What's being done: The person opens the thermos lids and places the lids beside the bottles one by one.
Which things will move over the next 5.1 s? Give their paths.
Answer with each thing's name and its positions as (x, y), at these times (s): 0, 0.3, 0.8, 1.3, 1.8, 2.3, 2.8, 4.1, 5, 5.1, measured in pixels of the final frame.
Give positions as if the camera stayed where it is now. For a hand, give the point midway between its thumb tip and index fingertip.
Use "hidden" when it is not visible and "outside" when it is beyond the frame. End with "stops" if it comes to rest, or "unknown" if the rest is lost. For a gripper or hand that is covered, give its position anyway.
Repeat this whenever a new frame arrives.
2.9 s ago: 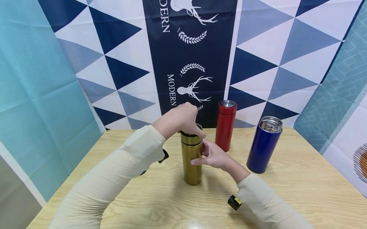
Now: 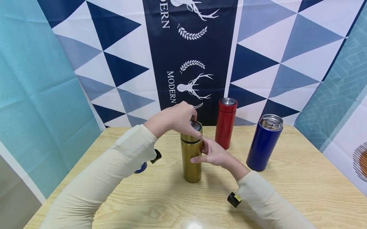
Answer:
left hand: (203, 131) (201, 132) (202, 129) (202, 133) (200, 131) (200, 130) (199, 131) (198, 133) (197, 128) (196, 125)

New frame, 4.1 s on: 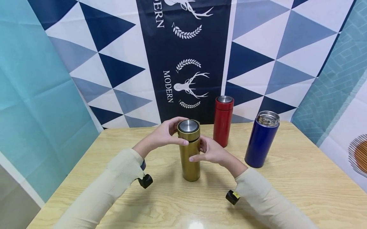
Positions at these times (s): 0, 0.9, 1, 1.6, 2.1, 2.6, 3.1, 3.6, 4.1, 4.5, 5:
gold thermos bottle: (190, 160) (190, 160) (190, 160) (191, 159) (203, 155) (225, 147) (232, 147) (234, 147) (234, 148) (231, 147) (227, 151)
gold thermos lid: (189, 129) (188, 125) (187, 123) (167, 111) (156, 127) (155, 144) (153, 149) (151, 153) stops
left hand: (195, 131) (194, 127) (193, 124) (172, 113) (160, 128) (162, 144) (160, 149) (158, 152) stops
right hand: (194, 148) (195, 141) (196, 140) (197, 140) (210, 135) (235, 129) (247, 130) (248, 130) (248, 131) (246, 130) (245, 121)

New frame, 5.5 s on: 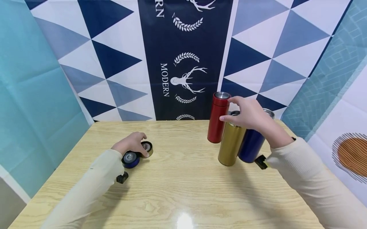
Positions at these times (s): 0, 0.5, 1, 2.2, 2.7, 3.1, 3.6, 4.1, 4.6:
red thermos with lid: (218, 118) (218, 118) (218, 118) (206, 118) (189, 126) (183, 137) (178, 142) (175, 144) (171, 144)
left hand: (154, 146) (154, 147) (155, 143) (167, 133) (183, 124) (193, 129) (187, 132) (185, 137) (181, 137)
right hand: (230, 108) (223, 89) (221, 92) (210, 94) (192, 105) (187, 118) (181, 118) (177, 123) (173, 124)

